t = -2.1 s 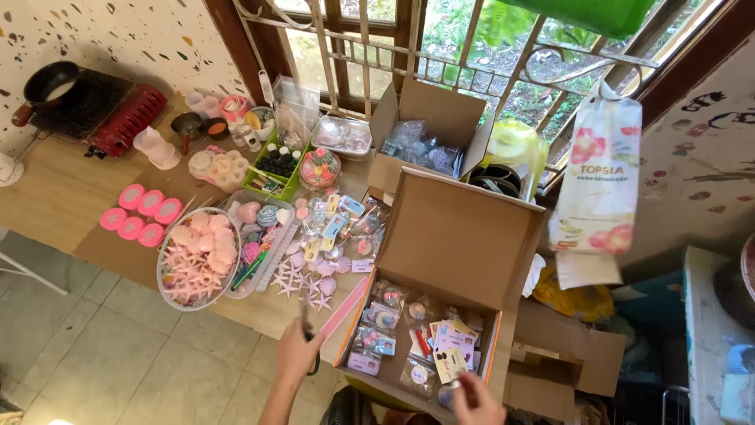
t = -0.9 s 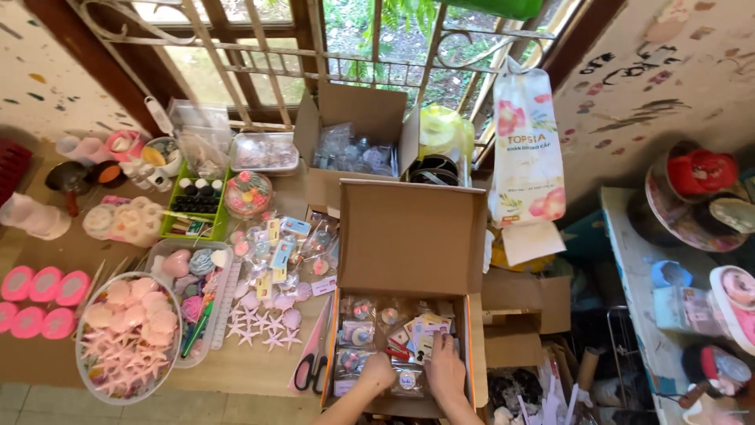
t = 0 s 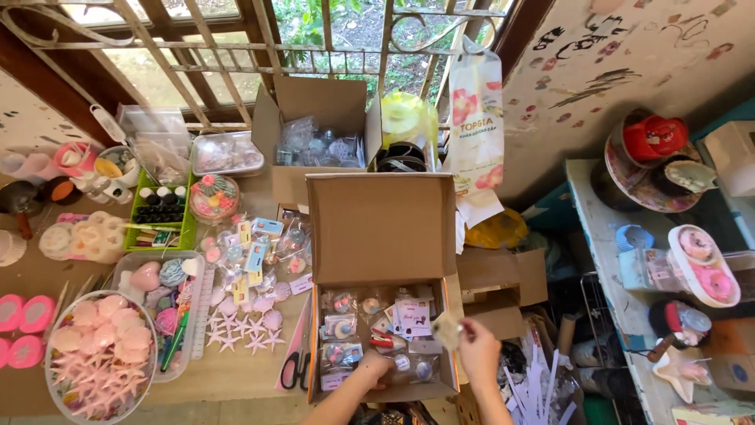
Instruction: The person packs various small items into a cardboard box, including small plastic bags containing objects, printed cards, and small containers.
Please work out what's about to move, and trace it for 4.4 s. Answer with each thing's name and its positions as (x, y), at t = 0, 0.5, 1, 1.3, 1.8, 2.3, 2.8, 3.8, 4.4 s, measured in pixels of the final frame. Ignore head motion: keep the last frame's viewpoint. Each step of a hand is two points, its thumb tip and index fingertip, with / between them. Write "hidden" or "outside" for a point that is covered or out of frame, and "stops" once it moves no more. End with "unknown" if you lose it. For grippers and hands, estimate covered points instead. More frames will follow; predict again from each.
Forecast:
stack of printed cards: (410, 318) (399, 317) (392, 329) (412, 301) (429, 297) (426, 297) (415, 302) (411, 303) (396, 311)
yellow printed card: (447, 331) hidden hidden hidden (438, 293) (444, 302) (458, 291) hidden hidden
pink printed label card: hidden hidden hidden hidden hidden hidden (446, 272) (479, 272) (468, 332)
left hand: (395, 362)/(390, 358) (391, 375)/(385, 362) (393, 382)/(394, 366) (381, 354)/(382, 350) (415, 290)/(417, 275) (417, 303)/(410, 287) (400, 300)/(404, 285) (406, 310)/(403, 294) (387, 315)/(367, 296)
right hand: (463, 329)/(464, 320) (419, 316)/(413, 294) (410, 332)/(400, 311) (422, 301)/(428, 289) (439, 286)/(442, 272) (455, 295)/(453, 284) (476, 291)/(475, 282) (500, 283)/(499, 278) (488, 340)/(490, 332)

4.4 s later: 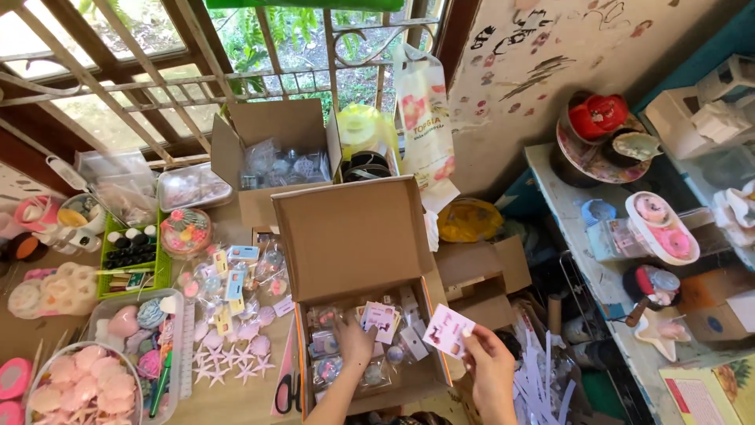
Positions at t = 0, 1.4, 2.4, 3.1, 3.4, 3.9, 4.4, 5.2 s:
stack of printed cards: (380, 321) hidden (364, 341) stops
pink printed label card: (448, 331) (387, 349) (396, 352) (389, 356) (384, 359) (391, 360) (384, 352) (417, 339)
clear bag with round purple item: (412, 341) hidden hidden hidden hidden hidden hidden (406, 307)
left hand: (372, 327)/(349, 311) (381, 365)/(372, 307) (385, 357)/(381, 357) (387, 362)/(381, 362) (385, 369)/(382, 346) (380, 354)/(378, 353) (380, 353)/(375, 340) (390, 295)/(394, 298)
right hand: (468, 336)/(469, 327) (411, 355)/(408, 324) (409, 361)/(408, 343) (402, 368)/(402, 349) (401, 368)/(403, 354) (395, 370)/(396, 357) (410, 363)/(416, 355) (423, 339)/(424, 338)

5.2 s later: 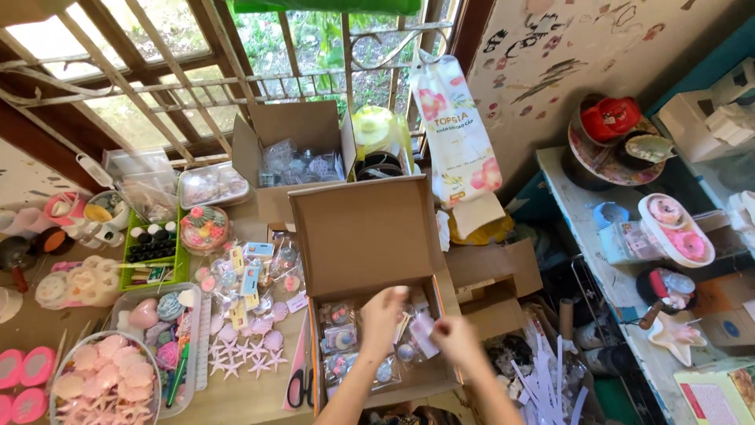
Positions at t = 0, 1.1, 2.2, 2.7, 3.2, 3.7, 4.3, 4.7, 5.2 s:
stack of printed cards: (401, 325) (401, 325) (401, 325) (401, 325) (371, 323) (363, 329) (351, 355) stops
small red stapler: hidden hidden hidden hidden hidden (379, 359) (419, 336) (421, 319) (408, 320)
pink printed label card: (426, 334) (429, 291) (394, 301) (347, 303) (289, 322) (298, 312) (342, 299) (363, 299) (376, 310)
clear bag with round purple item: (415, 302) (370, 301) (356, 306) (309, 312) (255, 339) (264, 328) (308, 310) (326, 304) (341, 307)
left hand: (400, 289)/(404, 292) (380, 307)/(377, 298) (369, 311)/(366, 306) (334, 329)/(311, 303) (283, 348)/(257, 332) (292, 339)/(267, 322) (333, 324)/(310, 302) (351, 323)/(328, 297) (361, 332)/(342, 302)
right hand: (432, 334)/(433, 334) (441, 295)/(438, 291) (407, 302)/(401, 299) (367, 306)/(361, 306) (383, 341)/(376, 336) (389, 361)/(380, 346) (410, 343)/(413, 335) (427, 318)/(420, 306) (406, 329)/(392, 306)

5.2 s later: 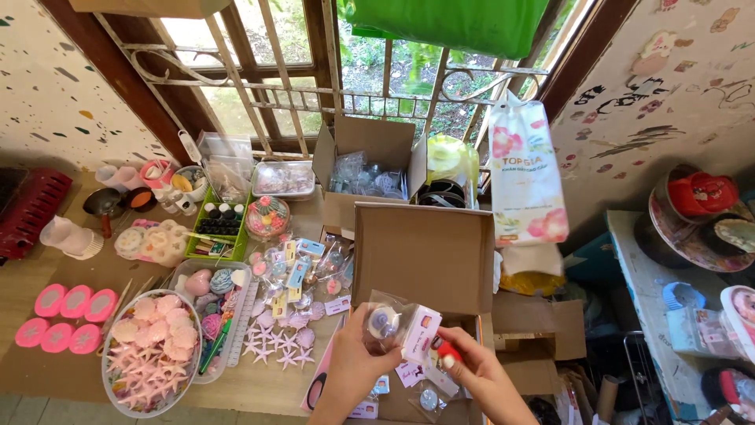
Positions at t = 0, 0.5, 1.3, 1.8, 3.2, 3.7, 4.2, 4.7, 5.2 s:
stack of printed cards: (412, 372) (412, 372) (412, 372) (412, 372) (408, 359) (422, 356) stops
small red stapler: (448, 353) (439, 358) (436, 358) (435, 361) hidden (453, 336) (469, 359) (474, 378) (483, 381)
clear bag with round purple item: (387, 322) (396, 334) (391, 334) (392, 338) (375, 387) (373, 391) hidden hidden hidden
pink printed label card: hidden hidden hidden hidden hidden (431, 331) (430, 336) (436, 357) (441, 359)
left hand: (402, 352)/(389, 318) (405, 362)/(399, 328) (404, 364)/(396, 332) (404, 370)/(397, 336) (363, 377)/(365, 354) (365, 370)/(361, 363) (414, 339)/(415, 335) (424, 346)/(417, 309) (440, 379)/(431, 326)
right hand: (445, 361)/(434, 335) (431, 364)/(424, 340) (429, 363)/(422, 344) (427, 365)/(420, 348) (415, 368)/(401, 353) (442, 332)/(444, 329) (448, 355)/(451, 352) (441, 385)/(443, 333) (449, 382)/(449, 351)

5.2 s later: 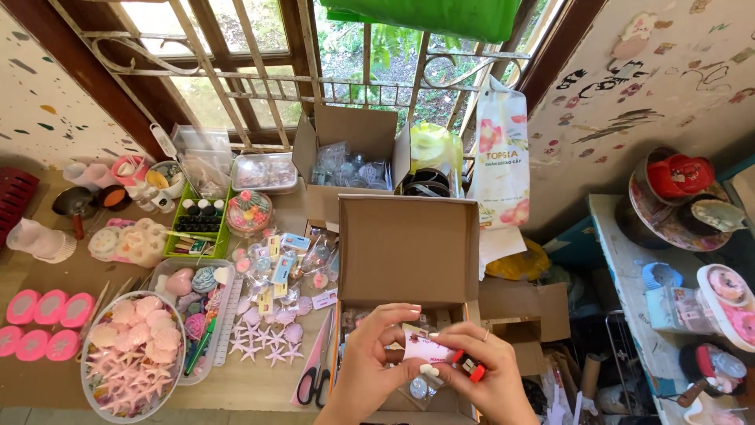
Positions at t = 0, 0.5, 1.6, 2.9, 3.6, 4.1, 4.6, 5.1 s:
small red stapler: (470, 366) (468, 365) (477, 357) (535, 413) (519, 343) (488, 330) (471, 332) (456, 336)
pink printed label card: (427, 347) (422, 351) (431, 344) (505, 385) (483, 326) (454, 324) (437, 330) (420, 338)
clear bag with pink and blue item: hidden hidden hidden (451, 348) (435, 341) (411, 340) (399, 346) (393, 346)
left hand: (426, 367)/(416, 314) (419, 360)/(419, 340) (430, 344)/(430, 337) (453, 341)/(453, 337) (445, 320)/(452, 298) (417, 318)/(424, 290) (410, 321)/(417, 293) (405, 304)/(412, 286)
right hand: (436, 369)/(436, 338) (434, 364)/(437, 341) (444, 352)/(448, 352) (510, 396)/(512, 397) (493, 336)/(491, 331) (464, 330)/(463, 328) (450, 332)/(448, 330) (432, 338)/(430, 338)

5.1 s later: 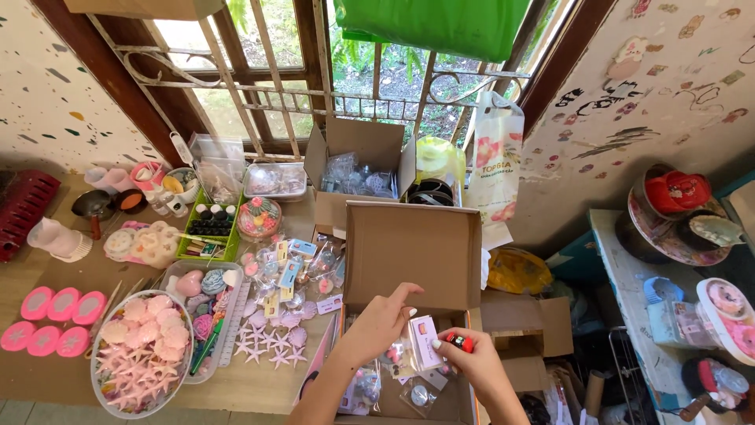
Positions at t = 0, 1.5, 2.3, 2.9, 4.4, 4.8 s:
stack of printed cards: (401, 369) (401, 369) (401, 369) (401, 369) (407, 348) (413, 344)
small red stapler: (460, 342) (447, 335) (437, 346) (437, 349) (436, 349) (440, 354)
pink printed label card: (425, 342) (423, 320) (437, 332) (367, 380) (371, 389) (371, 389)
clear bag with pink and blue item: (399, 348) (391, 306) (408, 315) (378, 353) hidden hidden
left hand: (412, 308)/(419, 290) (409, 333)/(412, 319) (414, 347)/(410, 344) (355, 362)/(361, 359) (393, 354)/(388, 345) (392, 335)/(396, 334)
right hand: (437, 344)/(435, 344) (449, 341)/(440, 322) (433, 351)/(430, 338) (428, 359)/(427, 344) (420, 348)/(419, 346) (427, 344)/(425, 343)

